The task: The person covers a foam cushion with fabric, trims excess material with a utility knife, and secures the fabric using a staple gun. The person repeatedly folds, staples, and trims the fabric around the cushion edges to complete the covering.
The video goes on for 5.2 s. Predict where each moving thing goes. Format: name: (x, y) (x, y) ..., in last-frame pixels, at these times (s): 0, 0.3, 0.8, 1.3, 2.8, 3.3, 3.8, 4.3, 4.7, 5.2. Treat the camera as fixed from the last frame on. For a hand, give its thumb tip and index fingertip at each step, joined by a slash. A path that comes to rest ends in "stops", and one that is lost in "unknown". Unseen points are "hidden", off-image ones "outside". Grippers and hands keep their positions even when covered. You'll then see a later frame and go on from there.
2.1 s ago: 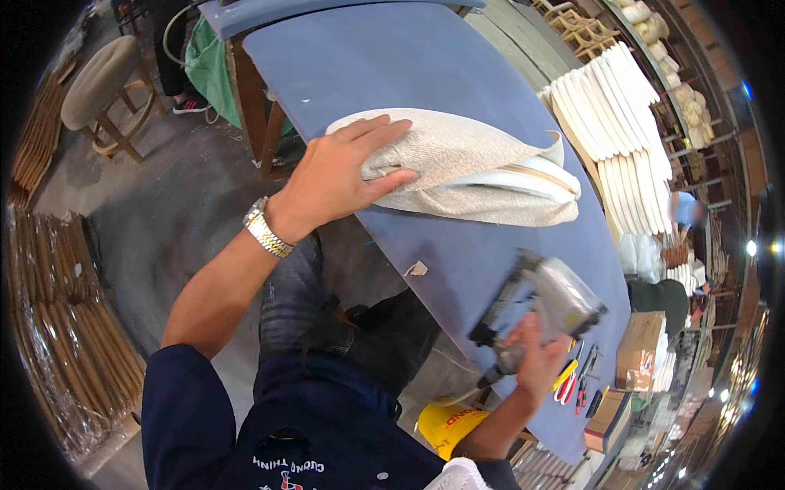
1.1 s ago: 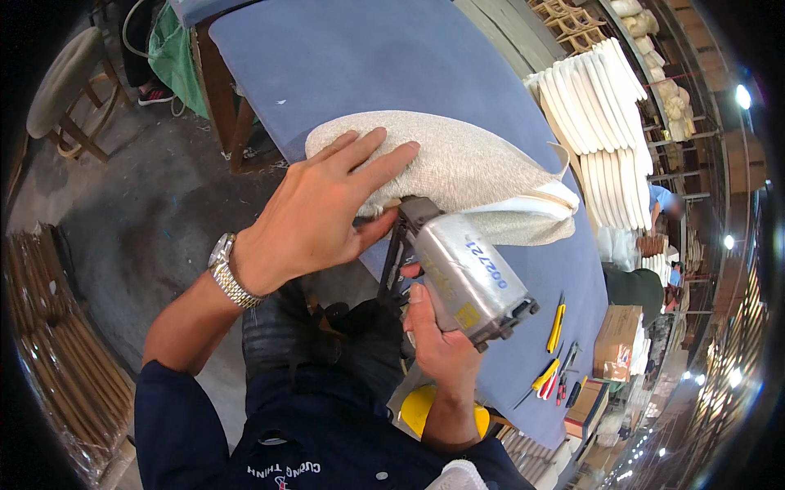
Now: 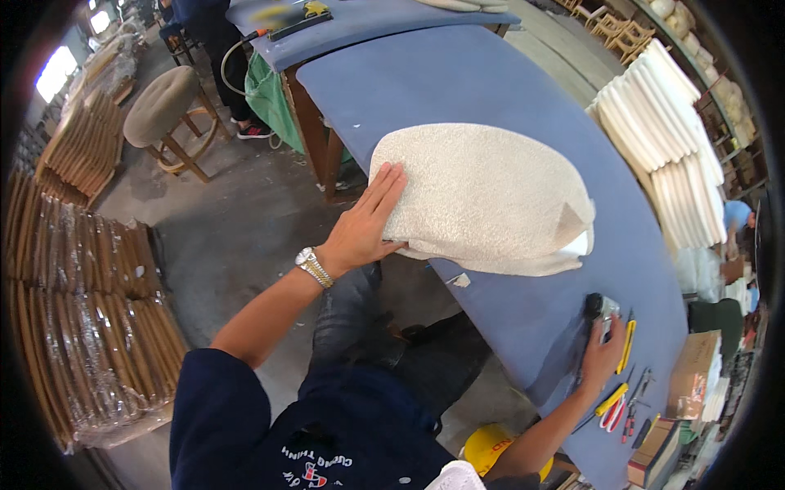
beige fabric-covered cushion: (483, 196) (484, 197) (485, 218) (483, 227) (472, 231) (475, 232) (470, 239) stops
left hand: (400, 243)/(400, 170) (394, 244)/(384, 174) (366, 216)/(379, 147) (502, 179)/(496, 143) (548, 197)/(520, 182) (555, 202)/(534, 186) (549, 210)/(530, 191) stops
right hand: (598, 321)/(613, 311) (597, 223)/(596, 222) (581, 267)/(588, 258) (583, 266)/(580, 254) (568, 275)/(577, 264) (571, 306)/(579, 299) (533, 361)/(532, 349) (542, 334)/(513, 336) (527, 332)/(507, 330) (524, 348)/(506, 338)

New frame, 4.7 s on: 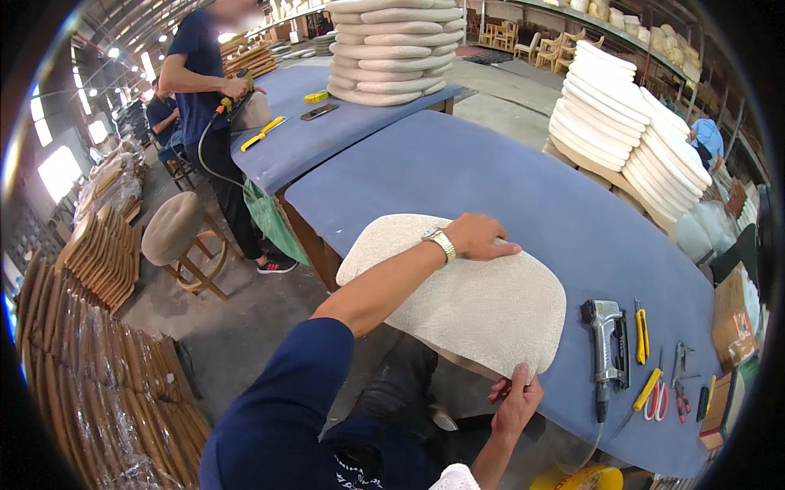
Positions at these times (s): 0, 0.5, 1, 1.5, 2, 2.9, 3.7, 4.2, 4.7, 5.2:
beige fabric-covered cushion: (455, 296) (451, 299) (492, 316) (500, 330) (495, 328) (503, 328) (502, 294) (533, 320) (536, 316) (526, 316)
silver pneumatic staple gun: (607, 343) (607, 343) (607, 343) (607, 343) (607, 343) (607, 343) (607, 343) (607, 343) (605, 343) (637, 397)
left hand: (516, 251)/(499, 241) (515, 253)/(497, 241) (528, 276)/(524, 254) (542, 331)/(558, 307) (541, 333)/(560, 305) (458, 321)/(525, 313) (513, 299)/(561, 283) (584, 348)/(652, 303) (576, 348)/(606, 319) (587, 353)/(609, 329)
right hand: (527, 362)/(509, 367) (529, 377)/(510, 374) (505, 382)/(485, 387) (494, 393)/(473, 404) (475, 382)/(459, 387) (518, 378)/(556, 347) (559, 345)/(575, 317) (588, 342)/(620, 317) (593, 362)/(621, 348) (618, 405)/(628, 400)

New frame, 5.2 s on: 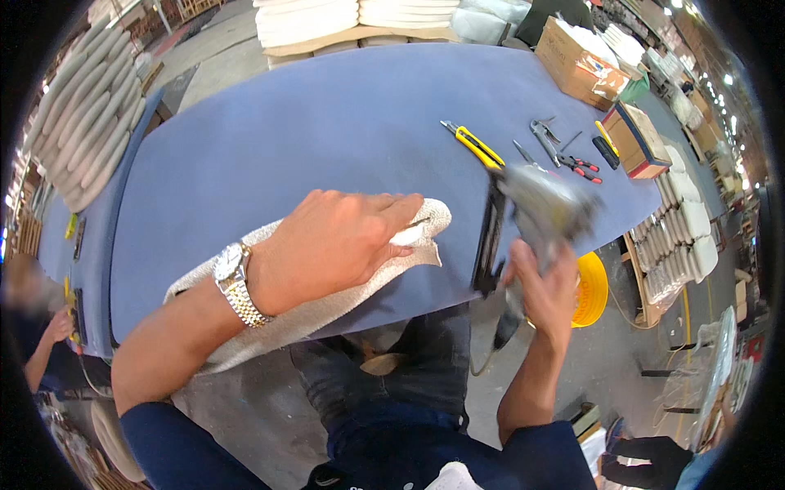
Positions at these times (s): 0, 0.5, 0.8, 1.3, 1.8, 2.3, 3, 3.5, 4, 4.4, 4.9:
beige fabric-covered cushion: (313, 282) (318, 284) (320, 284) (325, 288) (333, 307) (335, 313) (354, 311) (372, 305) (367, 308) (343, 298) (315, 271)
silver pneumatic staple gun: (530, 227) (452, 306) (458, 315) (451, 310) (497, 317) (472, 194) (471, 212) stops
left hand: (416, 254)/(424, 203) (394, 255)/(429, 207) (401, 258)/(424, 216) (405, 265)/(426, 224) (404, 282)/(422, 195) (424, 329)/(442, 281) (414, 276)/(429, 247) (422, 296)/(433, 256) (423, 301)/(429, 253) (402, 232)/(410, 213) (395, 224)/(398, 193)
right hand: (514, 251)/(521, 234) (411, 345)/(437, 299) (410, 351)/(437, 304) (412, 350)/(436, 304) (469, 343)/(491, 305) (449, 198)/(460, 179) (423, 332)/(440, 332) (434, 340)/(428, 360) (421, 334)/(403, 353) (415, 300)/(387, 317) (395, 242)/(356, 255)

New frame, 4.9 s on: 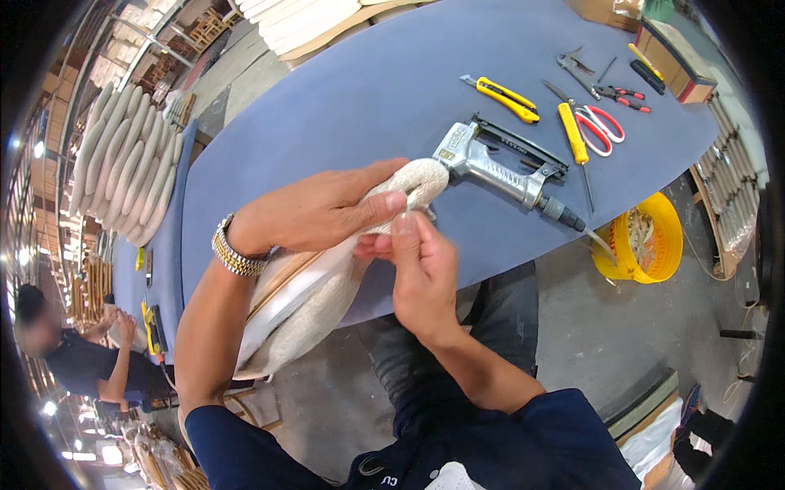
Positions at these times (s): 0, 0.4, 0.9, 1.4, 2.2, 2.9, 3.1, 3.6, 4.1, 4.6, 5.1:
beige fabric-covered cushion: (329, 260) (324, 231) (342, 262) (367, 266) (363, 261) (358, 298) (362, 294) (361, 302) (299, 256) (282, 275) (297, 257)
silver pneumatic staple gun: (500, 164) (500, 164) (499, 161) (563, 235) (520, 276) (538, 150) (479, 143) (486, 151) stops
left hand: (396, 198)/(405, 165) (390, 184)/(392, 150) (406, 213)/(391, 169) (419, 229)/(400, 183) (410, 232)/(404, 187) (480, 288)/(473, 246) (495, 270)/(483, 234) (286, 352)/(287, 346) (286, 377)/(266, 335) (310, 345)/(257, 325) (321, 359)/(272, 342)
right hand: (399, 217)/(369, 237) (392, 196)/(359, 202) (494, 192)/(497, 157) (537, 269)/(540, 250) (470, 328)/(477, 293) (541, 177)/(547, 146) (484, 139)/(483, 110) (457, 159)/(460, 151) (370, 17)/(351, 10) (259, 242)/(262, 231) (289, 97)/(283, 113)

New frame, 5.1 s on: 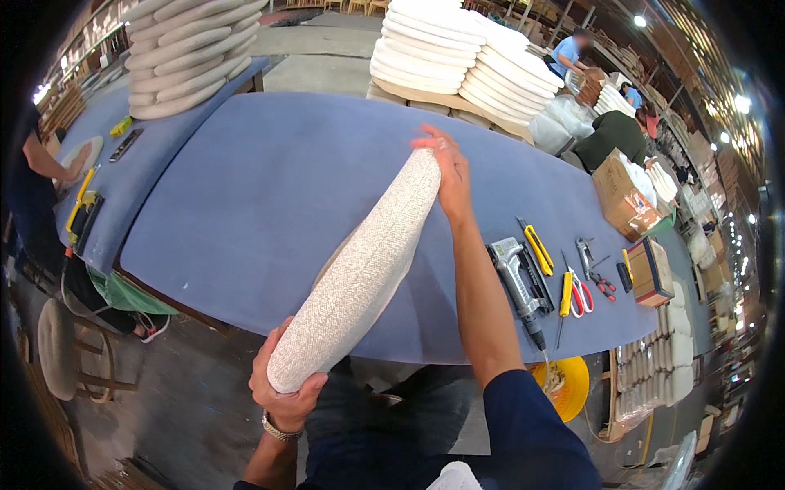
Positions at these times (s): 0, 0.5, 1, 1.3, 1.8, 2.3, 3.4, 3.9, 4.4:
beige fabric-covered cushion: (362, 269) (352, 291) (350, 313) (353, 316) (355, 356) (328, 261) (298, 278) (286, 268) (324, 249)
left hand: (327, 376)/(268, 330) (207, 325)/(222, 322) (198, 315)/(206, 314) (205, 322)/(213, 315) (202, 424)/(234, 423) (192, 372)/(207, 352) (350, 210)/(365, 219) (378, 214)/(382, 217) (365, 239)/(364, 207)
right hand: (441, 142)/(414, 143) (465, 253)/(466, 244) (423, 354)/(397, 366) (446, 331)/(422, 339) (469, 272)/(445, 305) (449, 188)/(426, 215) (408, 205)/(384, 238) (386, 227)/(358, 248) (421, 257)/(417, 271)

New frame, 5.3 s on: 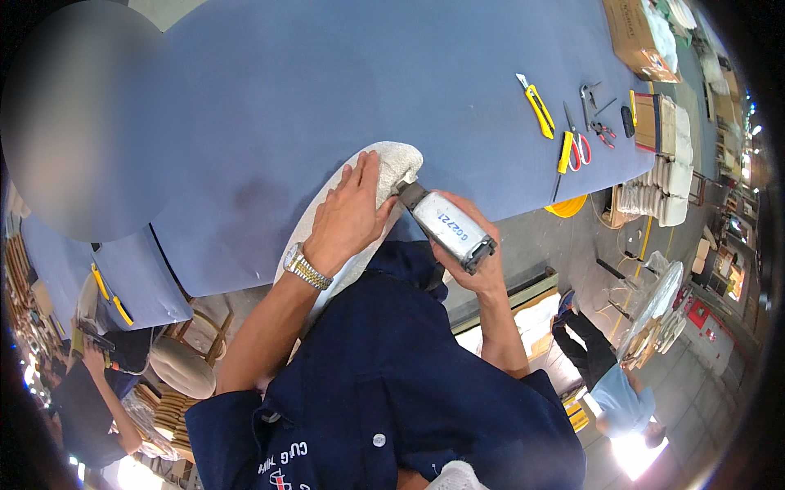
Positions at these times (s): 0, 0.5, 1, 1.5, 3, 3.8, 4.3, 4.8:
beige fabric-covered cushion: (341, 227) (337, 226) (333, 235) (334, 247) (343, 224) (340, 238) (344, 241) (340, 229)
silver pneumatic staple gun: (446, 228) (446, 239) (467, 225) (439, 221) (425, 245) (421, 251) (416, 251) (413, 264)
left hand: (387, 202)/(370, 151) (392, 217)/(380, 161) (403, 215)/(394, 160) (390, 215)/(380, 150) (375, 230)/(366, 166) (389, 240)/(387, 164) (365, 228)/(356, 178) (361, 243)/(345, 183)
right hand: (432, 245)/(438, 195) (432, 250)/(438, 204) (449, 236)/(454, 204) (424, 233)/(430, 194) (414, 262)/(416, 213) (410, 263)/(409, 220) (404, 257)/(408, 218) (401, 276)/(405, 232)

